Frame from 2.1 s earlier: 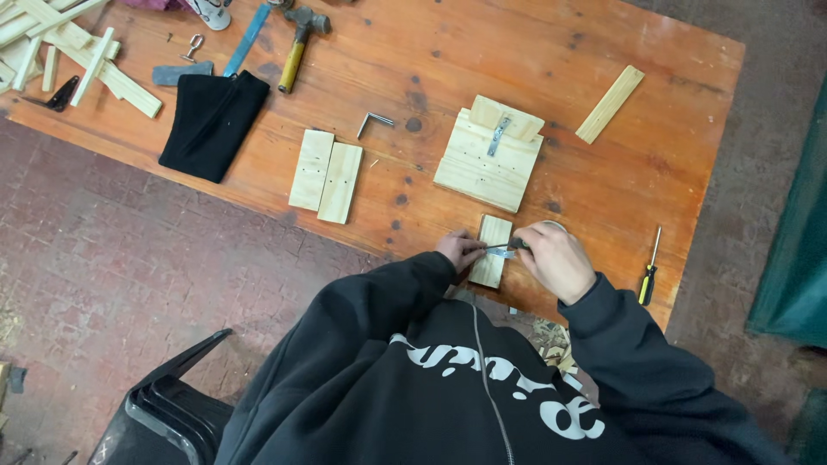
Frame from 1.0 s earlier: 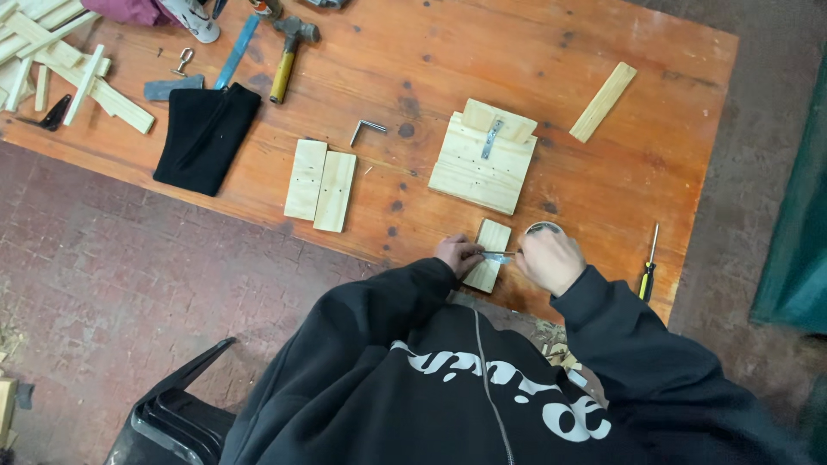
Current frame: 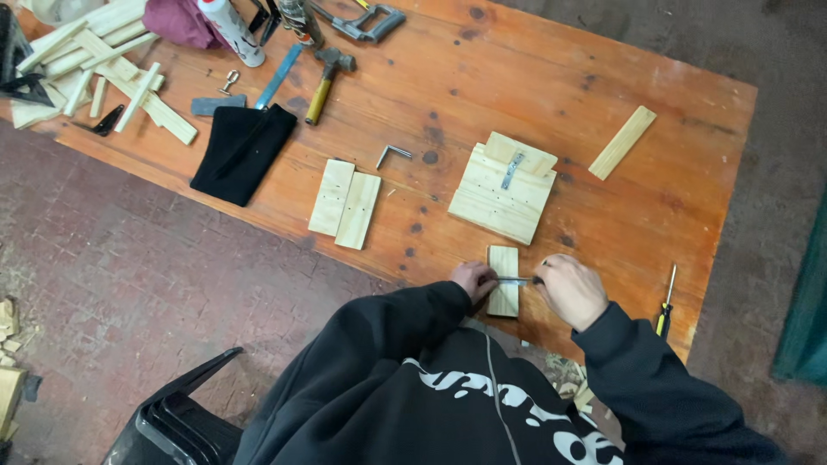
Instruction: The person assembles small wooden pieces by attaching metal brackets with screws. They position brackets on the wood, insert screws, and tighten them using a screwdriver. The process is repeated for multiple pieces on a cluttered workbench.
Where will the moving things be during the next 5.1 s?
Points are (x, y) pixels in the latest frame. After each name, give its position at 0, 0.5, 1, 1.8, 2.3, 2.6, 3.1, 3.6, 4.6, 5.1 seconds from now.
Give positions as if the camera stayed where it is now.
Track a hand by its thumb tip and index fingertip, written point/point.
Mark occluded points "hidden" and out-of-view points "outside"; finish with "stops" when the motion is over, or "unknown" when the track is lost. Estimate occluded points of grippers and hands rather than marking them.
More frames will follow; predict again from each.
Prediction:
green and black screwdriver: (527, 280) (524, 280) (522, 282) (586, 283) (588, 287) (573, 274) (548, 281) (532, 276) (547, 242) (547, 242)
small wooden block with metal bracket: (503, 280) (502, 279) (501, 280) (501, 282) (500, 279) (502, 278) (504, 276) (498, 266) (511, 250) (515, 235)
left hand: (498, 282)/(496, 277) (497, 281)/(498, 278) (496, 283)/(495, 278) (496, 283)/(495, 278) (497, 282)/(495, 276) (498, 282)/(495, 277) (497, 281)/(496, 280) (490, 272)/(488, 269) (494, 258)/(489, 258) (495, 239)/(495, 238)
right hand: (542, 290)/(545, 286) (535, 286)/(541, 290) (532, 293)/(537, 293) (583, 300)/(587, 297) (594, 305)/(595, 311) (570, 288)/(578, 293) (550, 295)/(553, 295) (526, 285)/(533, 290) (495, 288)/(518, 251) (512, 250)/(516, 245)

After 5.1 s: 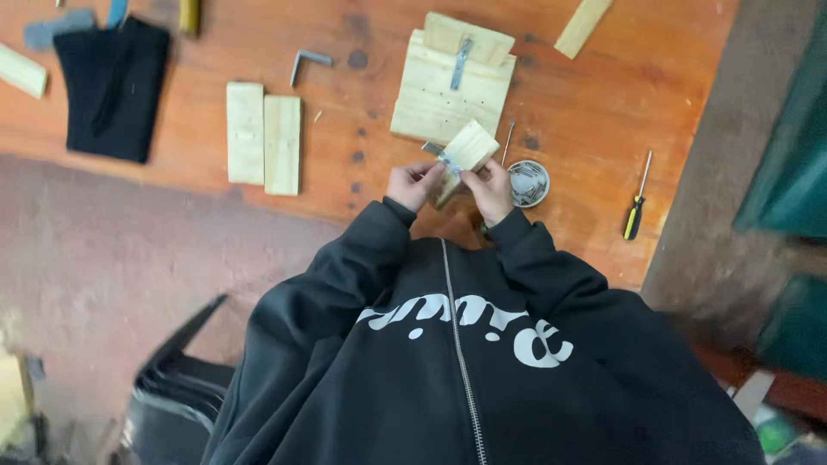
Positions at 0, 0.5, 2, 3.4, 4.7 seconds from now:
small wooden block with metal bracket: (461, 158) (459, 170) (487, 155) (484, 138) (484, 138)
square wooden base with bracketed side panel: (454, 83) (457, 92) (438, 147) stops
left hand: (439, 166)/(440, 164) (421, 94)/(431, 80) (451, 200)/(435, 172) (468, 200)/(465, 165) (465, 199)/(462, 164)
right hand: (461, 174)/(466, 166) (468, 187)/(475, 184) (478, 147)/(490, 148) (517, 197)/(515, 190) (452, 142)/(455, 151)

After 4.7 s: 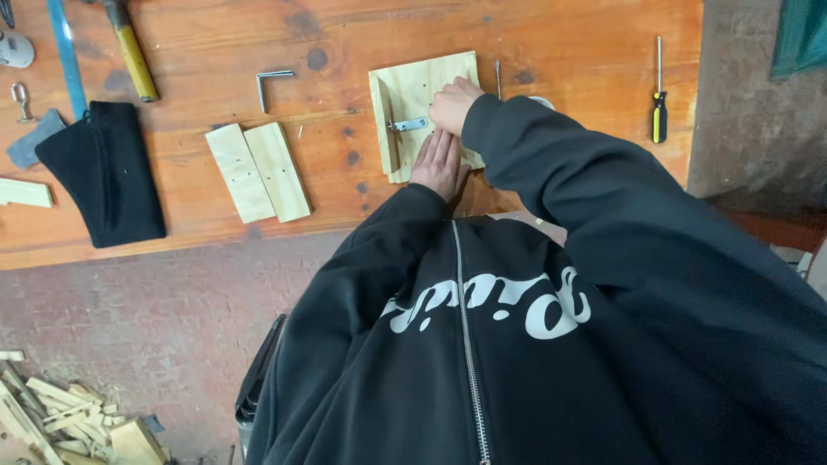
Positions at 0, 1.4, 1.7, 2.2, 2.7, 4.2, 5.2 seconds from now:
green and black screwdriver: (499, 80) (499, 80) (499, 80) (502, 131) (599, 104) (449, 88) (443, 94)
right hand: (439, 110)/(444, 118) (438, 119)/(445, 117) (504, 130)/(507, 124) (491, 168)/(505, 155) (574, 116)/(604, 101) (446, 89)/(434, 47) (436, 91)/(437, 65)

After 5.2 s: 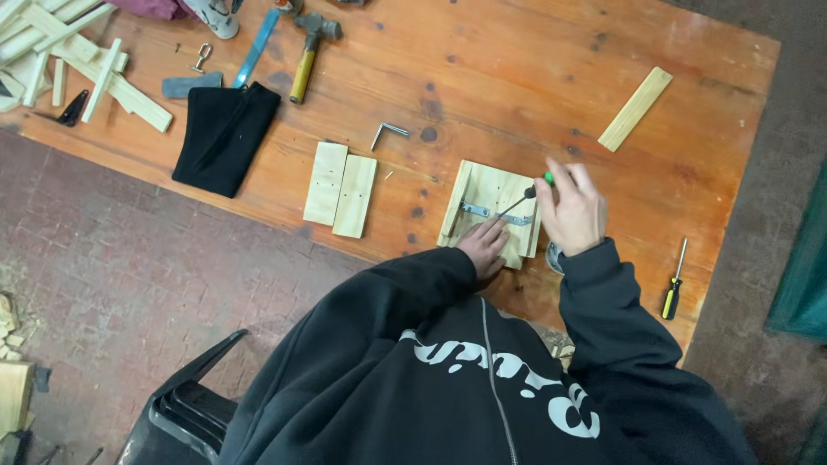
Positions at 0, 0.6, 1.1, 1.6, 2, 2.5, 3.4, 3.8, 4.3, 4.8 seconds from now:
green and black screwdriver: (527, 194) (546, 210) (544, 213) (530, 228) (530, 229) (539, 225) (587, 177) (589, 176) (611, 183) (624, 191)
right hand: (535, 184)/(543, 168) (529, 188)/(532, 168) (528, 186)/(532, 176) (528, 183)/(537, 168) (530, 185)/(533, 172) (530, 184)/(537, 171) (544, 178)/(555, 162) (535, 178)/(548, 162) (531, 186)/(552, 180) (542, 208)/(532, 196)

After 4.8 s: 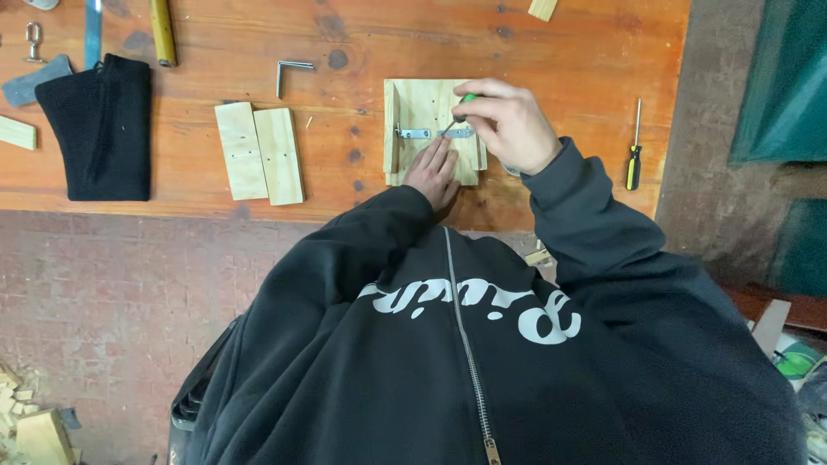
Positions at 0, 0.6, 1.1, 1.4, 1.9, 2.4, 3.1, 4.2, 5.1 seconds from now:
right hand: (468, 119)/(454, 109) (471, 124)/(462, 103) (476, 116)/(465, 93) (476, 114)/(479, 93) (483, 110)/(484, 90) (473, 115)/(484, 97) (470, 117)/(488, 114) (455, 126)/(463, 110) (449, 125)/(456, 112)

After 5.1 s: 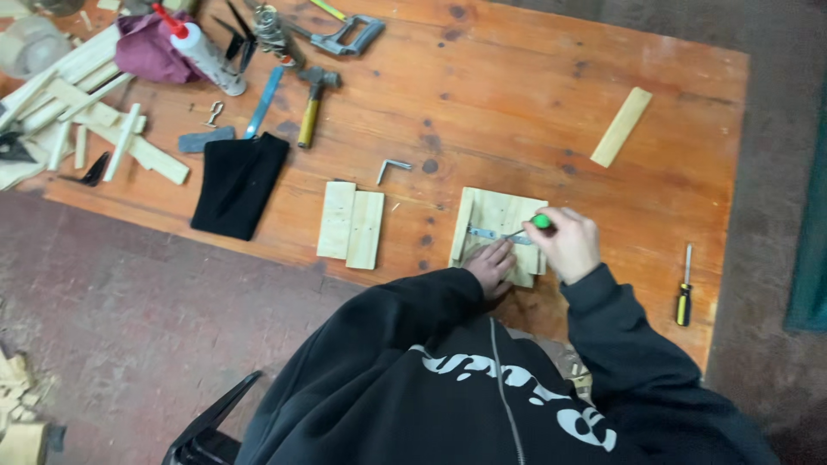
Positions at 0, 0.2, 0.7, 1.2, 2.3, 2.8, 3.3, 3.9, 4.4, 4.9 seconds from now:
green and black screwdriver: (531, 226) (528, 228) (593, 258) (553, 274) (540, 281) stops
left hand: (510, 281)/(513, 256) (510, 282)/(515, 255) (507, 284)/(517, 258) (512, 280)/(520, 251) (528, 265)/(531, 250) (534, 268)/(536, 251) (524, 261)/(523, 244) (529, 265)/(524, 237) (521, 260)/(519, 235) (520, 264)/(516, 239)
right hand: (523, 232)/(530, 223) (522, 230)/(532, 222) (588, 276)/(609, 263) (543, 296)/(555, 287) (561, 271)/(556, 263) (569, 271)/(569, 263) (584, 225)/(588, 222) (520, 229)/(520, 224) (516, 224)/(519, 231) (520, 230)/(518, 233)

